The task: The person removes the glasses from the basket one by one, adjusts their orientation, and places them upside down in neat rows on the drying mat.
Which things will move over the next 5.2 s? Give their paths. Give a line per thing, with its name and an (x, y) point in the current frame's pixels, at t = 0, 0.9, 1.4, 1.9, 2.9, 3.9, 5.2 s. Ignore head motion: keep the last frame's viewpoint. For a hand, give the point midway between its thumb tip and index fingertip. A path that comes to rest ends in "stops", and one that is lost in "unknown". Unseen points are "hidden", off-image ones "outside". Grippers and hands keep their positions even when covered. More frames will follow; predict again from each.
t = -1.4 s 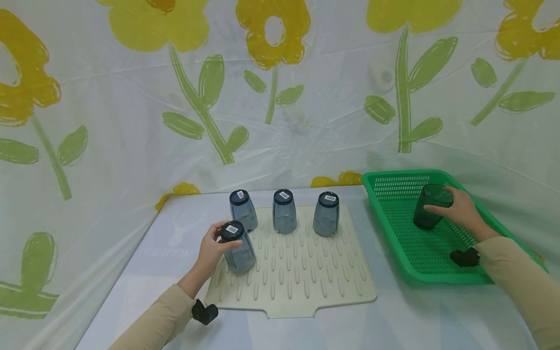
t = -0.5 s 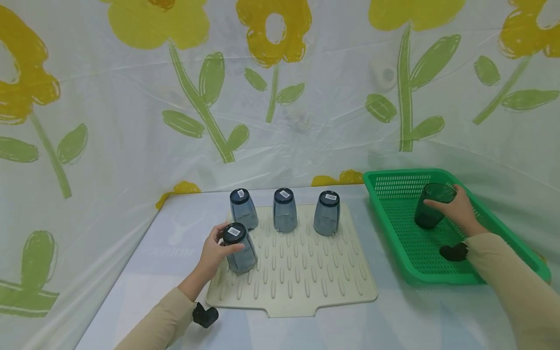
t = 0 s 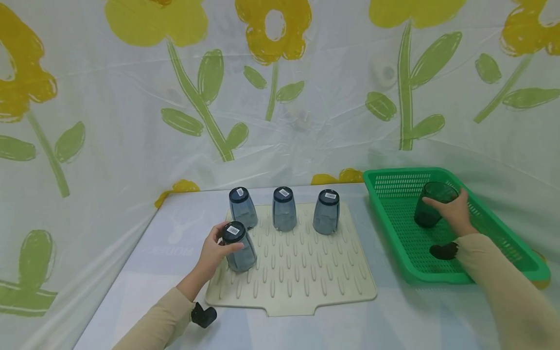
translucent blue-gray drinking glass: (433, 204) (432, 205) hidden hidden (422, 192) (412, 188) (380, 197)
left hand: (234, 234) (234, 232) (233, 232) (233, 232) (231, 229) (240, 209) (283, 215)

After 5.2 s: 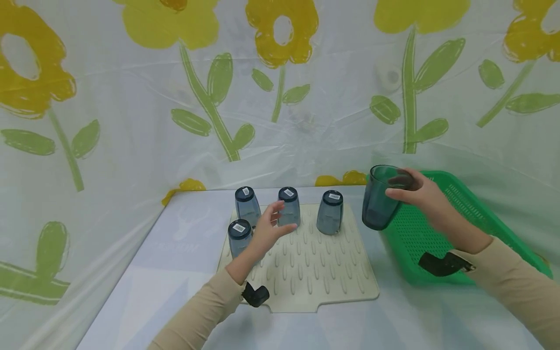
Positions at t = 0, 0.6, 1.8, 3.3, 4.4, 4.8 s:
translucent blue-gray drinking glass: (383, 197) (369, 208) (344, 221) (339, 223) (339, 228) (337, 229)
left hand: (288, 214) (308, 224) (334, 240) (324, 235) (316, 231) (314, 227)
right hand: (393, 179) (375, 190) (350, 205) (359, 208) (361, 223) (359, 227)

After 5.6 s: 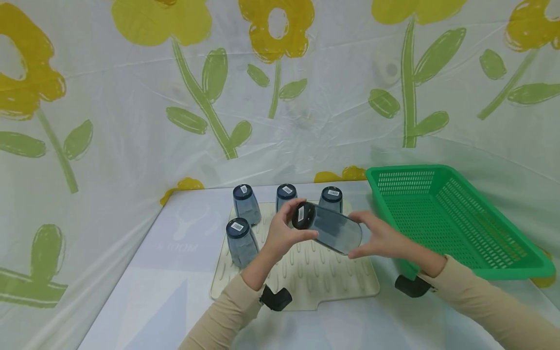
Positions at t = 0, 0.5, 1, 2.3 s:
translucent blue-gray drinking glass: (328, 228) (323, 228) (315, 228) hidden
right hand: (347, 237) (335, 242) (321, 244) unknown

